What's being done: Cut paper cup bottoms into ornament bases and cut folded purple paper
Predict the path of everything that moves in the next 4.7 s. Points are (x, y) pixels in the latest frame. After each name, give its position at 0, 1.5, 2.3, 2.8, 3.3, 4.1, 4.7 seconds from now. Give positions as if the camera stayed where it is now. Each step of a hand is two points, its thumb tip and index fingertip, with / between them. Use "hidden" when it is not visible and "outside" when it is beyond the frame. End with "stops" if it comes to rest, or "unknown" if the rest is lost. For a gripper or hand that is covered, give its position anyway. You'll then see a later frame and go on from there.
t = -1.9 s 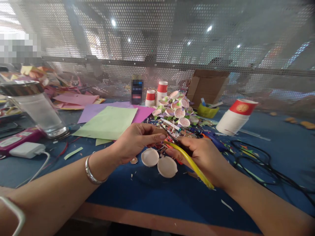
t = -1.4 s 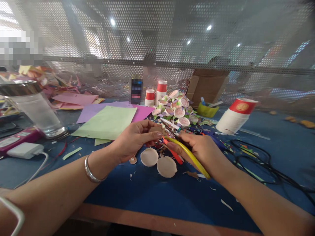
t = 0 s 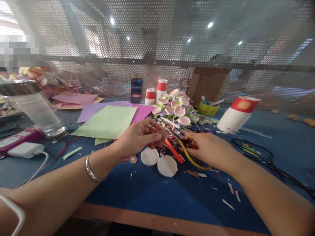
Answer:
small brown cardboard disc: (161, 136) (165, 140) (165, 141) (165, 144) (169, 136) (168, 144) (166, 143)
left hand: (164, 135)/(162, 131) (171, 138)/(167, 133) (171, 139)/(164, 141) (170, 138)/(165, 148) (159, 128)/(155, 135) (165, 170)/(163, 150) (170, 144)/(166, 145)
right hand: (184, 147)/(185, 144) (169, 148)/(166, 135) (168, 151)/(166, 138) (168, 151)/(166, 139) (171, 145)/(172, 132) (171, 151)/(169, 142) (170, 151)/(169, 142)

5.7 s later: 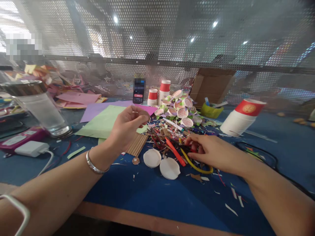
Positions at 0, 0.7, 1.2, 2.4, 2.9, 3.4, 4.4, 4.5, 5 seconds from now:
scissors with yellow and red handles: (191, 156) (195, 135) (205, 134) (191, 121) (202, 144) (215, 149) (211, 172) (211, 172) (206, 167)
small brown cardboard disc: (144, 117) (146, 120) hidden (139, 120) (141, 121) (139, 118) (144, 124) (144, 124) (138, 117)
left hand: (149, 117)/(144, 115) (150, 121)/(147, 118) (140, 103)/(135, 100) (145, 118)/(139, 117) (147, 121)/(142, 118) (144, 118)/(142, 115) (150, 123)/(148, 121) (150, 124)/(148, 121) (142, 118)/(140, 113)
right hand: (190, 152)/(186, 147) (196, 141)/(195, 136) (197, 136)/(199, 132) (197, 130)/(201, 140) (193, 156)/(195, 156) (212, 160)/(210, 154) (215, 183)/(207, 172) (215, 181)/(206, 170) (206, 163)/(202, 156)

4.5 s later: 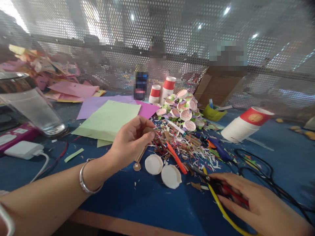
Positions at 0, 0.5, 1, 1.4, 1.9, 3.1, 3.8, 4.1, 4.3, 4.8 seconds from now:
scissors with yellow and red handles: (219, 193) (217, 190) (216, 185) stops
small brown cardboard disc: (149, 132) (142, 122) (143, 123) (140, 120) (138, 118) (141, 119) (138, 119) (136, 116) (143, 127) (146, 143)
orange craft knife: (177, 159) (177, 159) (174, 154) (180, 151) (179, 163) stops
left hand: (155, 132)/(153, 128) (146, 124)/(144, 118) (146, 125)/(145, 119) (143, 122)/(142, 116) (142, 118)/(138, 116) (144, 120)/(140, 117) (142, 118)/(139, 117) (138, 116)/(136, 115) (144, 127)/(143, 127) (136, 132)/(138, 127)
right hand: (215, 191)/(206, 178) (208, 173)/(204, 164) (177, 161)/(173, 154) (185, 159)/(178, 151) (193, 152)/(190, 152) (179, 152)/(182, 158) (162, 138)/(166, 140) (170, 140)/(173, 143) (166, 144)/(168, 147) (164, 146)/(168, 148)

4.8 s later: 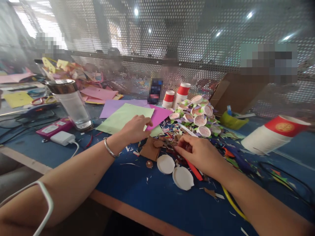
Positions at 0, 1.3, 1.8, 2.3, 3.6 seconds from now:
purple paper sheet: (118, 106) hidden (127, 96) (149, 99) (189, 207)
light green paper sheet: (124, 119) (134, 134) stops
right hand: (177, 147)/(181, 150) (183, 147)/(187, 151) (183, 147)/(188, 150) (186, 136)/(188, 141) outside

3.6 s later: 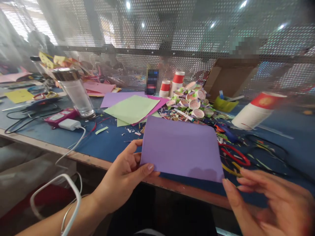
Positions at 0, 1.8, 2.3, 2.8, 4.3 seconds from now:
purple paper sheet: (181, 149) hidden (264, 212) (199, 177) (183, 162)

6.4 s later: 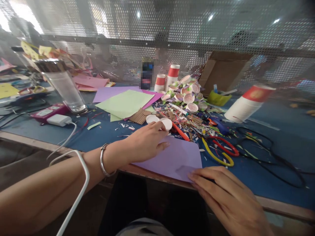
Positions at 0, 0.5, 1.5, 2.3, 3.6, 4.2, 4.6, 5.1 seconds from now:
purple paper sheet: (172, 158) (172, 154) (165, 151) (165, 150) (169, 152) stops
left hand: (168, 143)/(169, 136) (165, 184)/(172, 170) (180, 170)/(187, 174) (182, 168)/(181, 173) (154, 165)/(158, 170) (148, 157)/(139, 161) (144, 154)/(137, 160) (141, 157)/(137, 154)
right hand: (202, 182)/(190, 178) (198, 183)/(190, 176) (198, 183)/(186, 175) (199, 184)/(184, 174) (195, 178)/(188, 176) (190, 168)/(193, 175) (190, 167)/(196, 179) (191, 168)/(201, 182)

